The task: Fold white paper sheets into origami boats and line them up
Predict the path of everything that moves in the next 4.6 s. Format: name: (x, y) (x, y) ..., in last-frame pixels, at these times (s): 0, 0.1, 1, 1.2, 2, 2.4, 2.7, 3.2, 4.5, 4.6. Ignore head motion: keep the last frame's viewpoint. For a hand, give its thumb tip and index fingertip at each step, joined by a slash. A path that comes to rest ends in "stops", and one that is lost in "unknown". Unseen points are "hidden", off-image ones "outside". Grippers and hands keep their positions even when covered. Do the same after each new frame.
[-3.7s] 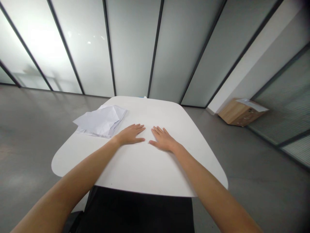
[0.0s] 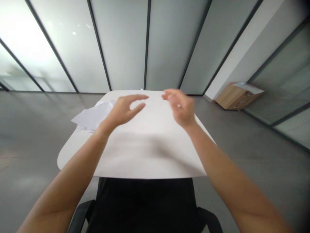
white paper sheet: (93, 116) (93, 116) (93, 116) (93, 116) (110, 116) (130, 117) (136, 125) (139, 128) (147, 133) (148, 135)
left hand: (148, 107)/(148, 101) (147, 123)/(148, 111) (142, 129)/(141, 119) (126, 114)/(127, 111) (126, 118)/(130, 118) (144, 127)/(145, 127) (140, 118)/(140, 117) (108, 121)/(102, 114) (139, 130)/(137, 126) (145, 129)/(141, 124)
right hand: (164, 101)/(161, 95) (155, 112)/(153, 105) (149, 126)/(150, 118) (161, 120)/(156, 115) (161, 119)/(158, 118) (153, 121)/(150, 117) (149, 124)/(148, 122) (155, 127)/(153, 121) (155, 128)/(155, 125) (152, 127)/(154, 125)

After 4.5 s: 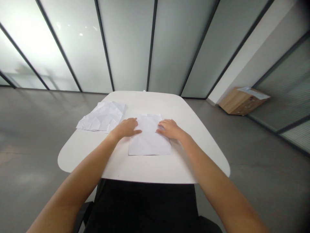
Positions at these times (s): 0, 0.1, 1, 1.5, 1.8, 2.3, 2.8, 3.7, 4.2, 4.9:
white paper sheet: (149, 135) (150, 137) (149, 137) (149, 136) (149, 134) (150, 131) (151, 128) (154, 128) (151, 128) (151, 135)
left hand: (141, 131)/(139, 127) (147, 131)/(143, 126) (149, 133)/(144, 119) (146, 130)/(143, 119) (139, 124)/(141, 118) (139, 123)/(137, 116) (138, 123)/(134, 111) (138, 126)/(136, 125) (134, 125)/(134, 124) (133, 126)/(138, 127)
right hand: (157, 130)/(157, 127) (154, 129)/(156, 127) (152, 130)/(155, 119) (156, 130)/(159, 120) (157, 129)/(160, 119) (161, 127)/(163, 121) (164, 125)/(165, 118) (165, 123)/(164, 122) (166, 125)/(164, 124) (169, 126)/(164, 128)

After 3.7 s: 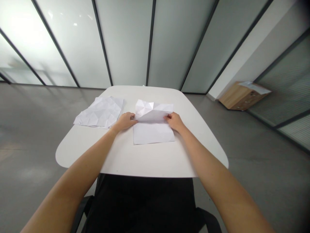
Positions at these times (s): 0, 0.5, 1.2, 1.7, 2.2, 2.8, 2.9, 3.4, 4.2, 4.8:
white paper sheet: (153, 123) (150, 123) (150, 130) (150, 129) (149, 128) (147, 126) (146, 125) (146, 125) (146, 124) (146, 121)
left hand: (136, 121)/(135, 120) (132, 120)/(132, 119) (131, 121)/(137, 123) (138, 123)/(140, 122) (144, 126)/(141, 123) (147, 128)/(142, 118) (146, 126)/(141, 116) (142, 122)/(139, 110) (139, 122)/(142, 118) (140, 117)/(140, 110)
right hand: (164, 118)/(163, 118) (165, 120)/(164, 119) (168, 121)/(163, 123) (159, 121)/(156, 120) (152, 122)/(153, 119) (148, 128)/(149, 118) (149, 127)/(148, 119) (149, 127)/(149, 119) (149, 127)/(149, 119) (151, 124)/(151, 117)

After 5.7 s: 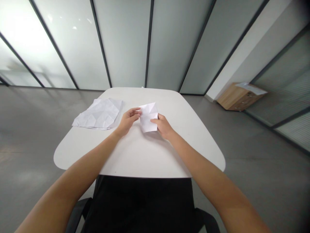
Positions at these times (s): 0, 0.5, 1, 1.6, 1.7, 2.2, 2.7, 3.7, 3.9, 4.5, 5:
white paper sheet: (149, 118) (152, 113) (147, 116) (146, 124) (146, 124) (143, 123) (145, 125) (145, 125) (146, 126) (149, 125) (150, 123)
left hand: (140, 116)/(140, 109) (140, 113)/(138, 109) (135, 113)/(132, 111) (133, 121)/(135, 116) (133, 121)/(136, 118) (133, 123)/(136, 109) (139, 125)/(142, 121) (139, 122)/(141, 122) (142, 124)/(144, 121) stops
right hand: (150, 121)/(148, 116) (159, 115)/(157, 110) (155, 120)/(157, 116) (157, 126)/(158, 121) (157, 127)/(157, 122) (154, 126)/(146, 122) (153, 126)/(145, 122) (153, 125)/(145, 121) (152, 124)/(146, 118) (155, 124)/(160, 111) (159, 123)/(162, 108)

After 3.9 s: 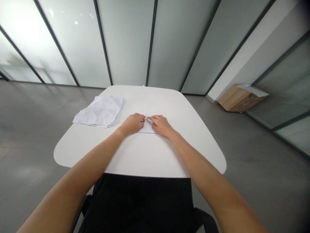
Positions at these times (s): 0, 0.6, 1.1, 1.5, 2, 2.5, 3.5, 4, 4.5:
left hand: (143, 123)/(145, 121) (145, 124)/(146, 120) (143, 124)/(144, 119) (143, 123)/(144, 119) (143, 123)/(146, 119) (145, 123)/(147, 124) (138, 124)/(141, 119) (134, 124)/(137, 124) (140, 126)/(142, 114)
right hand: (153, 123)/(147, 118) (156, 123)/(162, 110) (160, 123)/(164, 108) (159, 124)/(154, 113) (157, 125)/(151, 125) (157, 126)/(151, 128) (153, 124)/(150, 118) (157, 125)/(153, 118) (153, 127)/(151, 113)

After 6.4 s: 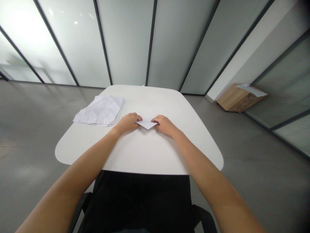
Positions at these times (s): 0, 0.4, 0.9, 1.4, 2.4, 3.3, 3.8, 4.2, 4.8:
white paper sheet: (147, 124) (148, 117) (147, 117) (147, 117) (148, 118) (147, 119) (148, 118) (148, 119) (148, 122)
left hand: (138, 123)/(142, 121) (138, 118)/(137, 116) (137, 120)/(139, 113) (143, 122)/(145, 120) (143, 117)/(146, 111) (138, 116)/(141, 114) (139, 110)/(142, 113) (139, 119)/(141, 116) (141, 122)/(144, 122)
right hand: (156, 124)/(151, 122) (159, 121)/(156, 117) (159, 121)/(157, 116) (155, 122)/(152, 121) (154, 117)/(161, 110) (154, 116)/(151, 115) (157, 116)/(155, 114) (157, 117)/(154, 118) (155, 122)/(152, 119)

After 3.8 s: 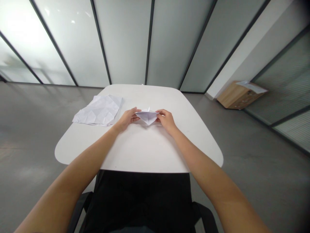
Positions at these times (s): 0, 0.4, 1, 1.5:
left hand: (138, 109)/(142, 112) (139, 118)/(141, 115) (140, 121)/(144, 121) (144, 124)/(144, 124)
right hand: (157, 114)/(154, 113) (157, 116)/(153, 117) (154, 121)/(151, 117) (152, 125)/(145, 124)

